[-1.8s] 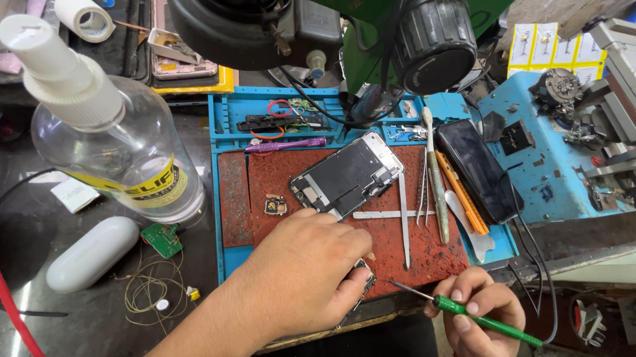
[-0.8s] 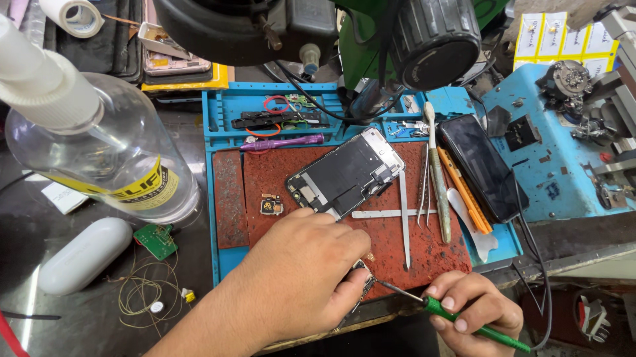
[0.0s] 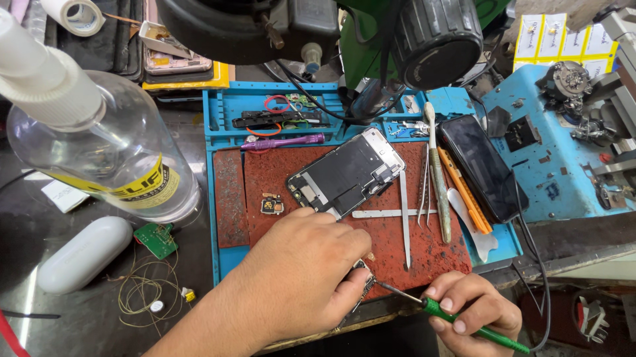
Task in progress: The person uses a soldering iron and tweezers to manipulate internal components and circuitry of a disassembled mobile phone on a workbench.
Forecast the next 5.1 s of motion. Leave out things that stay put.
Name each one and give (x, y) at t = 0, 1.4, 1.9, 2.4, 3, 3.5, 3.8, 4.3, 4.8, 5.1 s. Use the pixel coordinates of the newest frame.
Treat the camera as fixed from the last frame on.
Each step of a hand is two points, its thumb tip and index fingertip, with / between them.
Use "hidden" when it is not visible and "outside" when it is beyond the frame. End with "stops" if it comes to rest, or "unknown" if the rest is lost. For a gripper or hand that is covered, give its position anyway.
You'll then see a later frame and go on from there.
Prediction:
green-handled soldering iron: (453, 316) (454, 317) (469, 324) (448, 324) (472, 308) (464, 330) (451, 338) (482, 341) (469, 248) (356, 179)
dark phone logic board: (364, 290) (364, 290) (365, 289) (364, 295) (367, 293) (366, 294) (367, 295) (366, 276) (357, 305) (359, 305)
left hand: (361, 281)/(347, 270) (362, 281)/(347, 269) (364, 280)/(349, 269) (363, 283)/(349, 269) (365, 279)/(357, 266) (365, 279)/(355, 266) (364, 281)/(351, 268) (370, 247)/(363, 239) (369, 277)/(351, 266) (373, 280)/(356, 267)
right hand: (432, 319)/(461, 327) (435, 319)/(462, 327) (453, 323)/(478, 336) outside (482, 299)/(480, 304) (461, 342)/(475, 345) outside outside (478, 265)/(492, 257) (358, 193)/(362, 177)

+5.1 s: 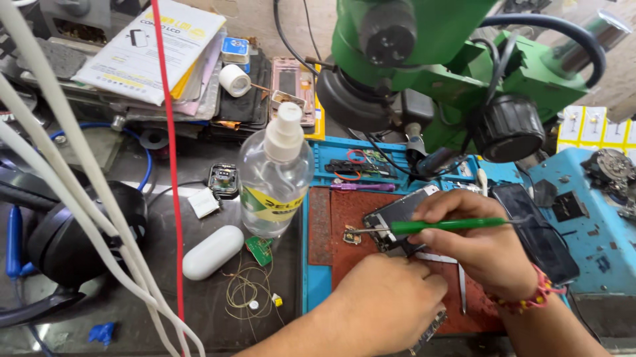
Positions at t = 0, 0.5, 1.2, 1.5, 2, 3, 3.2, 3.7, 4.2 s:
green-handled soldering iron: (429, 226) (403, 236) (491, 262) (537, 284) outside (465, 299) (452, 296) (494, 311) (500, 308)
left hand: (439, 314)/(423, 301) (421, 310)/(415, 298) (437, 312)/(416, 303) (442, 317)/(425, 304) (444, 313)/(434, 300) (459, 307)/(463, 290) (465, 316)/(472, 301) (429, 261)/(454, 225) (431, 273)/(465, 240)
right hand: (430, 237)/(435, 225) (405, 246)/(406, 236) (513, 251)/(506, 259) (571, 285)/(560, 288) outside (482, 318)/(492, 308) (474, 314)/(477, 304) (510, 330)/(525, 322) (514, 323)/(530, 318)

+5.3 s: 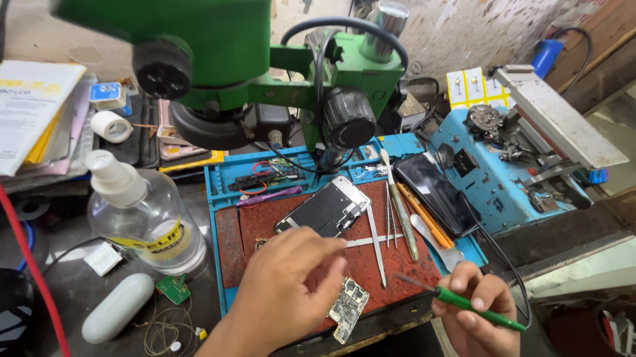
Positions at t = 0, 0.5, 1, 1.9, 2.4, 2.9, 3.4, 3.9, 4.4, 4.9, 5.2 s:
green-handled soldering iron: (459, 301) (452, 317) (446, 321) (451, 312) (451, 318) (451, 318) (450, 317) (450, 317) (445, 322) (442, 325) (441, 325)
left hand: (339, 266)/(341, 251) (353, 349)/(353, 288) (348, 345)/(350, 293) (348, 341)/(352, 296) stops
right hand: (468, 313)/(479, 305) (446, 325)/(462, 323) (432, 326)/(451, 325) (441, 321)/(458, 316) (436, 318)/(449, 312) (435, 315)/(449, 312) (434, 316)/(448, 313) (434, 317)/(448, 313) (436, 329)/(455, 327) (429, 332)/(447, 337) (432, 333)/(447, 337)

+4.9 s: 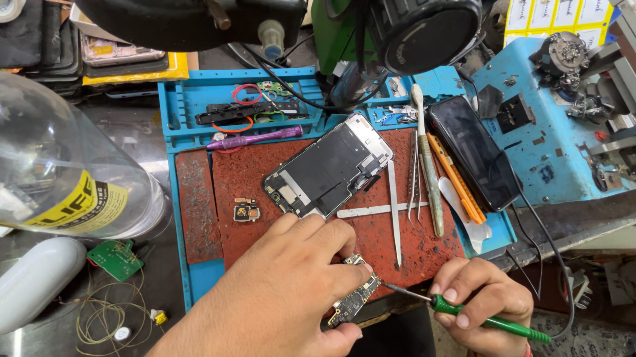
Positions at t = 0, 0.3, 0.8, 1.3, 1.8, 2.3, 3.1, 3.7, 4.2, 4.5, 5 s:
green-handled soldering iron: (459, 311) (457, 311) (458, 311) (458, 309) (462, 310) (458, 312) (465, 312) (444, 322) (447, 322) (483, 305) (491, 313)
right hand: (442, 317)/(464, 326) (445, 320)/(464, 326) (446, 320)/(464, 325) (441, 316)/(463, 323) (443, 316)/(467, 322) (444, 318)/(465, 327) (445, 318)/(472, 330) outside/(463, 356) outside/(459, 356) (470, 298)/(475, 295) (494, 298)/(488, 302)

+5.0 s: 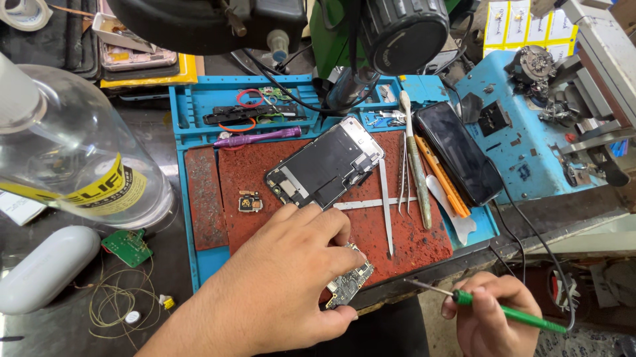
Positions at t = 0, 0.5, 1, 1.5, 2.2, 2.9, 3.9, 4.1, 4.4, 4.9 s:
green-handled soldering iron: (480, 303) (454, 314) (444, 315) (445, 315) (446, 314) (450, 312) stops
left hand: (348, 321)/(354, 272) (348, 322)/(355, 270) (347, 335)/(360, 263) stops
right hand: (482, 289)/(476, 294) (431, 313)/(449, 310) (419, 314)/(442, 311) (417, 314)/(441, 312) (419, 311)/(441, 309) (419, 308)/(441, 311) (420, 306)/(442, 311) (420, 308)/(442, 310) stops

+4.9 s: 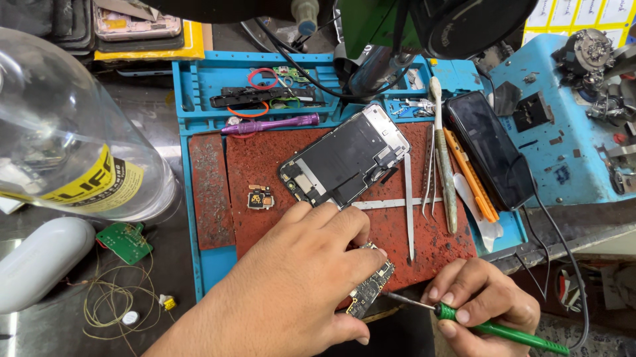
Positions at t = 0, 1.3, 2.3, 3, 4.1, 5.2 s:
green-handled soldering iron: (472, 323) (460, 331) stops
left hand: (360, 349)/(375, 273) (365, 348)/(372, 269) (367, 347)/(371, 267) (370, 345)/(373, 264) stops

